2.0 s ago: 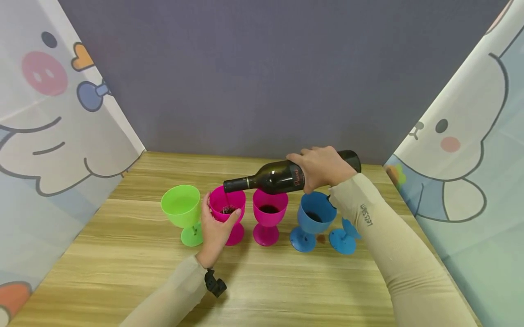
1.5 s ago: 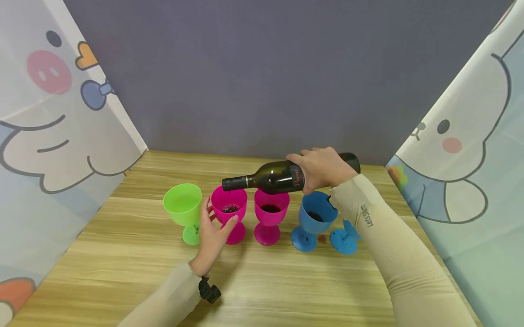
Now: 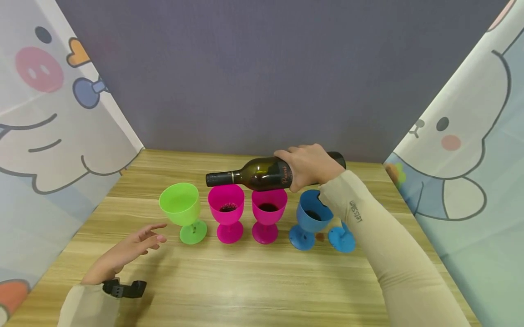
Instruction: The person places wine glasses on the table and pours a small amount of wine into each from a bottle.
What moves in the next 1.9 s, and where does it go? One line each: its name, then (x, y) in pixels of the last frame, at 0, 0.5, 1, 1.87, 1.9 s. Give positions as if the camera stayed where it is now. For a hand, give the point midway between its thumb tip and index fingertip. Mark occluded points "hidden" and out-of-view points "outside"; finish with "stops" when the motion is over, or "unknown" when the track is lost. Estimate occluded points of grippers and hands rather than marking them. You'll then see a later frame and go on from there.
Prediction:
dark green wine bottle: (277, 173) (265, 171) (256, 175) (252, 173) (252, 172)
left hand: (157, 235) (147, 216) (150, 205) (165, 199) (165, 199)
right hand: (282, 172) (271, 171) (263, 173) (256, 169) (256, 169)

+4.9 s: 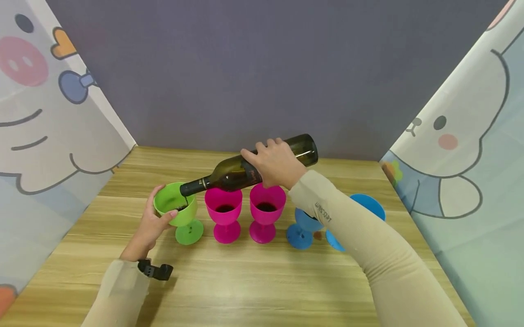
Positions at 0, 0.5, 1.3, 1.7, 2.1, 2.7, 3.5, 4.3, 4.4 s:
dark green wine bottle: (251, 168) (251, 168) (253, 166) (252, 164) (251, 164) (251, 164) (249, 160) (247, 158) (246, 157)
right hand: (252, 165) (253, 164) (253, 165) (250, 161) (248, 159) (248, 158) (246, 157) (240, 145) (239, 144)

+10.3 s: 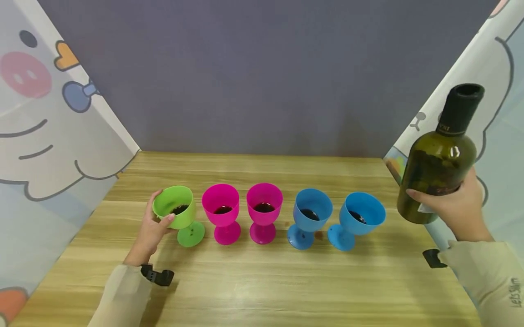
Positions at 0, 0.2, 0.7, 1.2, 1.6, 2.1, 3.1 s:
dark green wine bottle: (438, 165) (448, 170) (450, 186) (435, 197) (423, 200) (414, 202) (414, 200)
right hand: (433, 173) (438, 178) (445, 185) (430, 198) (419, 203) (411, 207) (411, 206)

